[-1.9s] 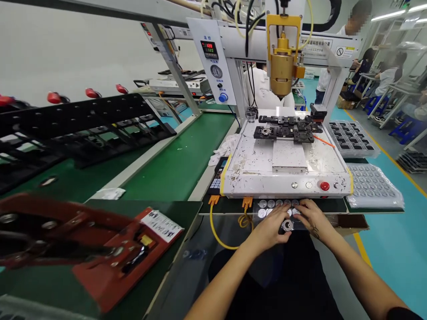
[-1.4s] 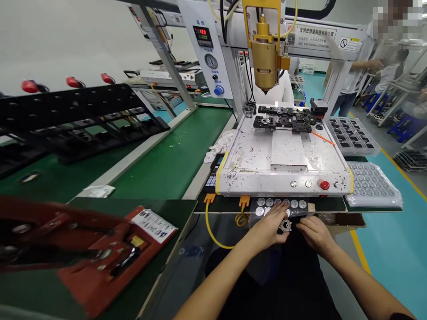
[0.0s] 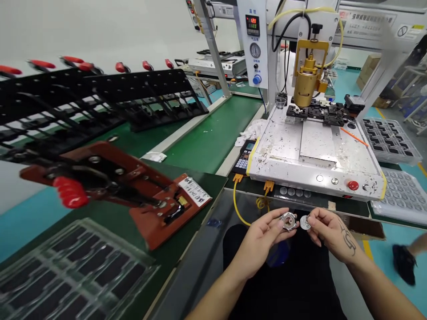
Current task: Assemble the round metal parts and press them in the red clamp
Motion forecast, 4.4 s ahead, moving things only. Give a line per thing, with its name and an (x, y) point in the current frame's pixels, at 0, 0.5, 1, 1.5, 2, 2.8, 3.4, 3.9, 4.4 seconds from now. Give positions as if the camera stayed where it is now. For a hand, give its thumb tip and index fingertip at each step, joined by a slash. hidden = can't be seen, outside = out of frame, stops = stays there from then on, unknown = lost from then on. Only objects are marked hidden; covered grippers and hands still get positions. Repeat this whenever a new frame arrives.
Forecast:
round silver metal case: (289, 220) (291, 225) (292, 225) (290, 223) (280, 220) (283, 219) (278, 219) (270, 201) (242, 195)
small silver disc: (305, 222) (291, 227) (291, 226) (289, 223) (279, 222) hidden hidden hidden hidden
red-handled toggle clamp lever: (71, 192) (71, 192) (71, 192) (71, 192) (71, 192) (71, 192) (71, 192) (73, 207) outside
left hand: (286, 220)/(290, 210) (287, 225)/(292, 212) (288, 226)/(294, 213) (288, 228)/(291, 213) (279, 228)/(284, 206) (282, 226)/(278, 224) (275, 222)/(271, 224) (85, 197)/(89, 228) outside
right hand: (307, 217)/(311, 227) (295, 222)/(300, 230) (294, 222)/(300, 230) (294, 222)/(298, 225) (283, 224)/(282, 222) (282, 219)/(283, 219) (277, 235)/(270, 211) (268, 221)/(259, 203) (233, 215)/(227, 204)

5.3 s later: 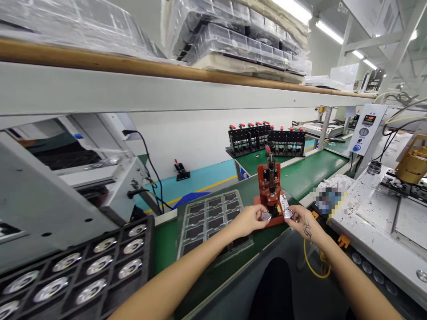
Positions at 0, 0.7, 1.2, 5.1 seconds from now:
round silver metal case: (288, 213) (283, 199) (259, 220) hidden
round silver metal case: (266, 216) (141, 232) (0, 303) hidden
red-handled toggle clamp lever: (268, 150) (268, 150) (270, 154) (272, 179)
left hand: (267, 221)/(266, 217) (148, 234)/(150, 223) (30, 294)/(25, 299) outside
right hand: (287, 219)/(285, 212) (278, 201)/(283, 206) (274, 147)/(267, 151) outside

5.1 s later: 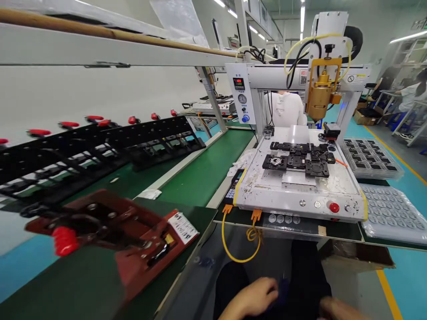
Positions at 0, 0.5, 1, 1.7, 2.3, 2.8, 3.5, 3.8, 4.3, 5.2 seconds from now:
round silver metal case: (275, 161) (275, 161) (275, 161) (275, 161) (275, 161) (275, 161) (276, 161) (269, 156) (272, 250) (268, 264)
small silver disc: hidden hidden hidden hidden hidden hidden (335, 244) (326, 235) (291, 244) (270, 266)
left hand: (276, 297)/(277, 302) outside (97, 248)/(115, 254) (294, 240)/(299, 223) (293, 246)/(296, 227) (281, 236)/(289, 224) (276, 166)/(276, 160) (274, 163)/(273, 152) (277, 262)/(272, 241) (263, 266)/(272, 247)

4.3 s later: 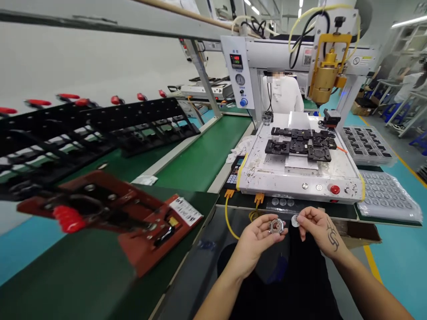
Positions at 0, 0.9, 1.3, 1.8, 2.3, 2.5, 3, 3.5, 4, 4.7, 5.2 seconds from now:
round silver metal case: (277, 227) (273, 238) (273, 240) (274, 239) (271, 232) (266, 234) (261, 238) (249, 242) (232, 234) (184, 234) (152, 237)
small silver disc: (296, 220) (277, 239) (277, 240) (277, 238) hidden hidden hidden hidden hidden hidden hidden
red-handled toggle clamp lever: (69, 219) (69, 219) (69, 219) (69, 219) (69, 219) (69, 219) (69, 219) (69, 219) (78, 231) outside outside
left hand: (283, 236)/(277, 219) (271, 238)/(278, 223) (275, 242)/(280, 226) (279, 244)/(282, 228) (272, 239)/(268, 220) (270, 237)/(268, 234) (267, 241)/(268, 237) (257, 239)/(259, 236) (124, 212)/(89, 250) (93, 246)/(91, 260) (155, 251)/(154, 247)
right hand: (296, 215)/(299, 222) (279, 233)/(286, 242) (280, 235)/(286, 242) (280, 237)/(288, 243) (276, 231)/(278, 232) (270, 231)/(273, 232) (267, 236)/(269, 235) (263, 246)/(250, 233) (253, 225)/(244, 213) (209, 224)/(208, 213) (182, 227)/(180, 220)

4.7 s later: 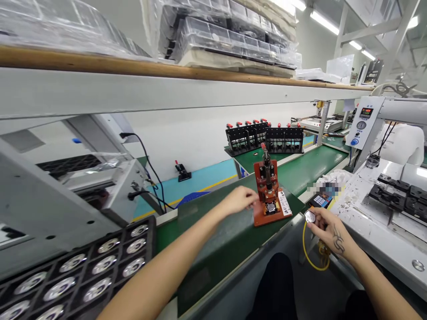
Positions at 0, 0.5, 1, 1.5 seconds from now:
round silver metal case: (271, 207) (268, 209) (211, 219) (221, 234)
round silver metal case: (310, 217) (285, 206) (268, 206) (262, 209)
left hand: (262, 193)/(257, 199) (270, 215)/(269, 212) (216, 224)/(215, 217) (225, 238)/(226, 226)
right hand: (308, 222)/(307, 213) (285, 211)/(285, 206) (270, 214)/(265, 207) (274, 130)/(267, 142)

